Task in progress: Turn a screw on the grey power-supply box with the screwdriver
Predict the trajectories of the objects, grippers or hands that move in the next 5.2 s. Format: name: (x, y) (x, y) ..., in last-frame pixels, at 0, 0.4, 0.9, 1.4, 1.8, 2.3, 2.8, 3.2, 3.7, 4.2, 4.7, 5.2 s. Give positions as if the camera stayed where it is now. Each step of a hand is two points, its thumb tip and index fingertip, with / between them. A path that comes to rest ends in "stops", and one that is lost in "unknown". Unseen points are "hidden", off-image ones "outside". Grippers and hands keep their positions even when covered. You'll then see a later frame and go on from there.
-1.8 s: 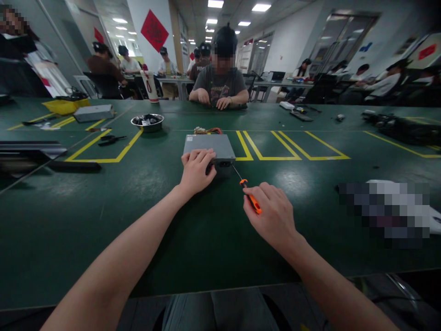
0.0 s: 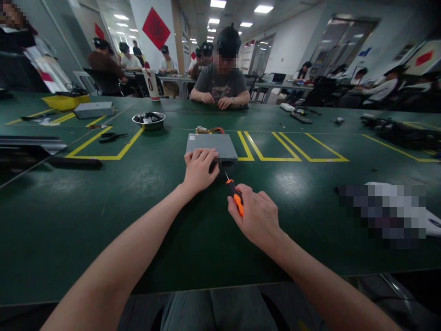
right hand: (230, 199)/(234, 189) (224, 202)/(232, 188) (231, 198)/(237, 187) (233, 198)/(238, 184) (234, 196)/(239, 186) (241, 196)/(236, 188) (240, 198)/(235, 192) (237, 200)/(232, 189) (238, 200)/(233, 190) (236, 198)/(236, 190) stops

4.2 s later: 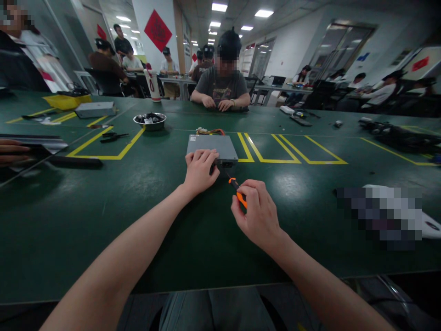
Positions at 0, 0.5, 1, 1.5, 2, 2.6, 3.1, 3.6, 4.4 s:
orange and black screwdriver: (235, 187) (237, 186) (235, 184) (234, 186) (235, 187) (235, 187) (251, 187) stops
right hand: (236, 199)/(236, 191) (238, 197)/(238, 190) (237, 196)/(236, 186) (236, 197)/(238, 189) (237, 198)/(240, 192) (237, 199)/(235, 193) (255, 195)/(253, 195) (253, 196)/(250, 194) (249, 196)/(251, 187)

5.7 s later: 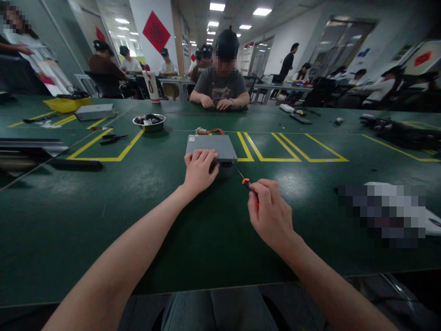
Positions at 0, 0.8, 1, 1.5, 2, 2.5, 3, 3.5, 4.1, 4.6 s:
right hand: (254, 195)/(250, 187) (251, 195)/(252, 198) (247, 194)/(253, 191) (254, 194)/(255, 193) (254, 194)/(250, 192) (255, 195)/(249, 184) stops

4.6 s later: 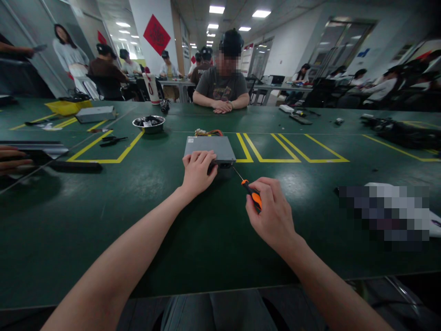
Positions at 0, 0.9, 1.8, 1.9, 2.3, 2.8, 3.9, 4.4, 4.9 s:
orange and black screwdriver: (247, 188) (250, 187) (248, 188) (249, 187) (248, 187) (246, 189) (232, 190) stops
right hand: (252, 197)/(250, 186) (254, 194)/(252, 184) (249, 195)/(249, 188) (252, 194)/(250, 185) (249, 194)/(251, 185) (250, 198)/(246, 197) (233, 200)/(232, 195) (230, 202)/(230, 197) (232, 200)/(234, 197)

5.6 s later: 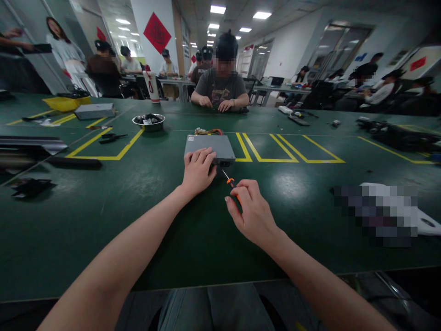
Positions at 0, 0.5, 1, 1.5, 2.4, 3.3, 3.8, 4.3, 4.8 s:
orange and black screwdriver: (233, 187) (229, 187) (229, 188) (230, 188) (232, 199) (231, 209) (229, 201) (229, 193) (227, 195)
left hand: (215, 166)/(218, 156) (215, 166)/(218, 156) (214, 165)/(218, 156) (215, 165)/(218, 156) (211, 172)/(216, 164) (211, 176)/(215, 166) (211, 174)/(217, 165) (212, 168)/(215, 160) (213, 169)/(217, 159)
right hand: (231, 199)/(231, 195) (226, 200)/(225, 190) (229, 198)/(226, 191) (228, 197)/(230, 184) (233, 207)/(230, 198) (225, 218)/(227, 211) (232, 216)/(228, 212) (230, 213)/(225, 211) (230, 217)/(224, 213)

